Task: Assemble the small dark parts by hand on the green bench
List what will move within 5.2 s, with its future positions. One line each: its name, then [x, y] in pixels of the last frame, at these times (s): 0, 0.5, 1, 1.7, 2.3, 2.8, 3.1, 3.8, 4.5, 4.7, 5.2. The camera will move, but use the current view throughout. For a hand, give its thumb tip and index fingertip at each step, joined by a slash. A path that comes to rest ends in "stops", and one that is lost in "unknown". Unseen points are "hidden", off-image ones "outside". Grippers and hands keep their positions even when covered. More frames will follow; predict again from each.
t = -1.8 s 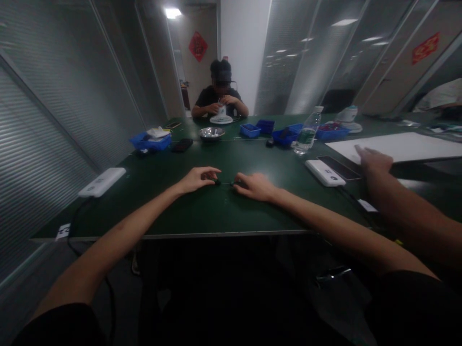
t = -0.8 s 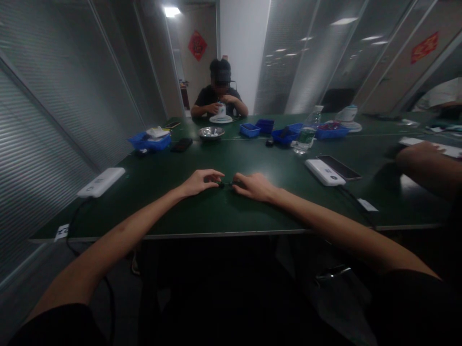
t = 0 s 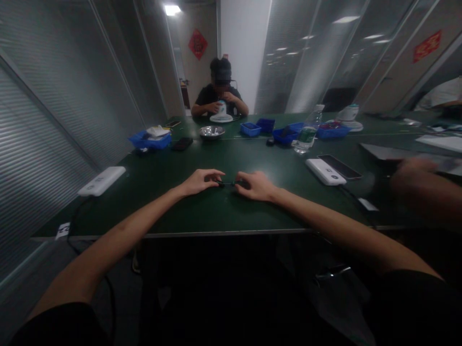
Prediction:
small black part: [220, 183] [222, 184] [221, 184] [166, 163] [154, 162] [154, 161] [155, 162] [160, 166] [160, 167] [159, 167] [193, 169]
left hand: [219, 185]/[225, 175] [220, 186]/[226, 177] [220, 187]/[224, 184] [166, 165]/[168, 162] [152, 167]/[154, 161] [155, 167]/[156, 163] [151, 167]/[156, 162] [160, 166]/[160, 165] [163, 167]/[157, 163] [160, 167]/[155, 164] [190, 171]/[193, 169]

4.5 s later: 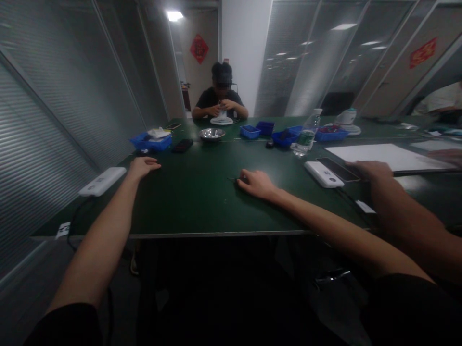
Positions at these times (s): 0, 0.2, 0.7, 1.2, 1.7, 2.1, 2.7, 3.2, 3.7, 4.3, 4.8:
small black part: [160, 168] [159, 168] [193, 170] [219, 183] [220, 184] [223, 187] [221, 185] [213, 179] [162, 165] stops
left hand: [163, 168]/[157, 164] [160, 168]/[156, 165] [190, 172]/[193, 171] [216, 185]/[219, 183] [218, 185]/[223, 183] [220, 188]/[226, 184] [219, 188]/[224, 183] [211, 180]/[216, 177] [164, 168]/[164, 165] [154, 168]/[156, 167] [156, 162]/[156, 160]

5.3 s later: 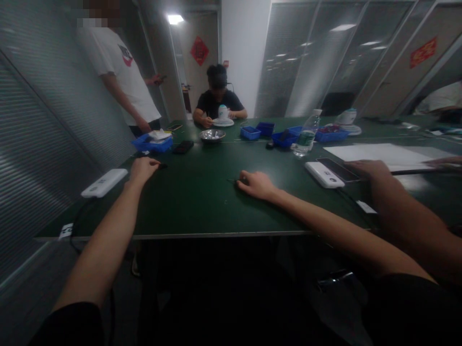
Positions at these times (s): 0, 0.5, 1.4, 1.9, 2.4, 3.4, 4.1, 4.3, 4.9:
left hand: [157, 167]/[159, 164] [162, 165]/[164, 162] [168, 168]/[170, 166] [168, 166]/[168, 166] [170, 169]/[171, 168] [163, 168]/[162, 167] [177, 159]/[180, 156] [180, 156]/[182, 154] [177, 161]/[175, 157]

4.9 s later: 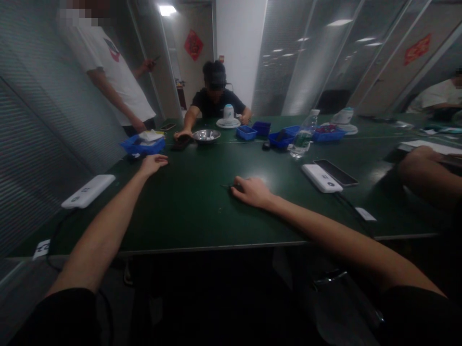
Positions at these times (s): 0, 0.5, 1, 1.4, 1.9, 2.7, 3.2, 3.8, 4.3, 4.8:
left hand: [169, 164]/[168, 159] [163, 169]/[162, 163] [155, 167]/[157, 163] [155, 168]/[154, 162] [153, 167]/[151, 163] [153, 171]/[155, 161] [157, 166]/[150, 164] [155, 166]/[155, 167] [156, 167]/[155, 168] [150, 169]/[155, 167]

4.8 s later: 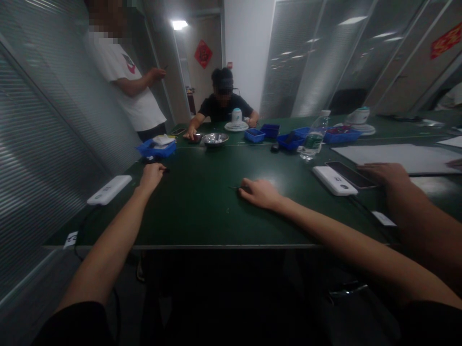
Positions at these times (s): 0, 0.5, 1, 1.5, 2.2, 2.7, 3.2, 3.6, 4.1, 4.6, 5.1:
small black part: [166, 171] [184, 173] [220, 186] [222, 189] [222, 189] [226, 191] [224, 190] [225, 191] [221, 186] [164, 171] [163, 171]
left hand: [163, 171]/[167, 169] [184, 174]/[186, 173] [219, 189]/[222, 182] [221, 190]/[225, 188] [220, 191]/[226, 189] [224, 193]/[229, 187] [223, 192]/[227, 189] [224, 194]/[229, 184] [218, 187]/[222, 186] [164, 174]/[164, 171] [155, 173]/[156, 173]

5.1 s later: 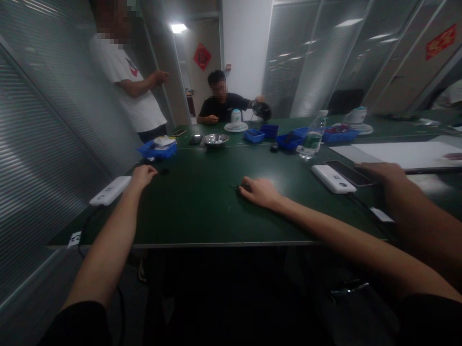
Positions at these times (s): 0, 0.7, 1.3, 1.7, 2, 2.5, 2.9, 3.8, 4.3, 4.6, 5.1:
small black part: [165, 172] [165, 172] [164, 170] [163, 170] [165, 171] [165, 172] [165, 172] [223, 189] stops
left hand: [156, 173]/[157, 173] [162, 168]/[164, 166] [163, 169]/[164, 168] [164, 171]/[164, 170] [164, 170]/[165, 170] [163, 171]/[164, 170] [163, 172]/[163, 170] [220, 189]/[223, 187] [222, 190]/[225, 188] [223, 190]/[227, 189] [224, 193]/[230, 184]

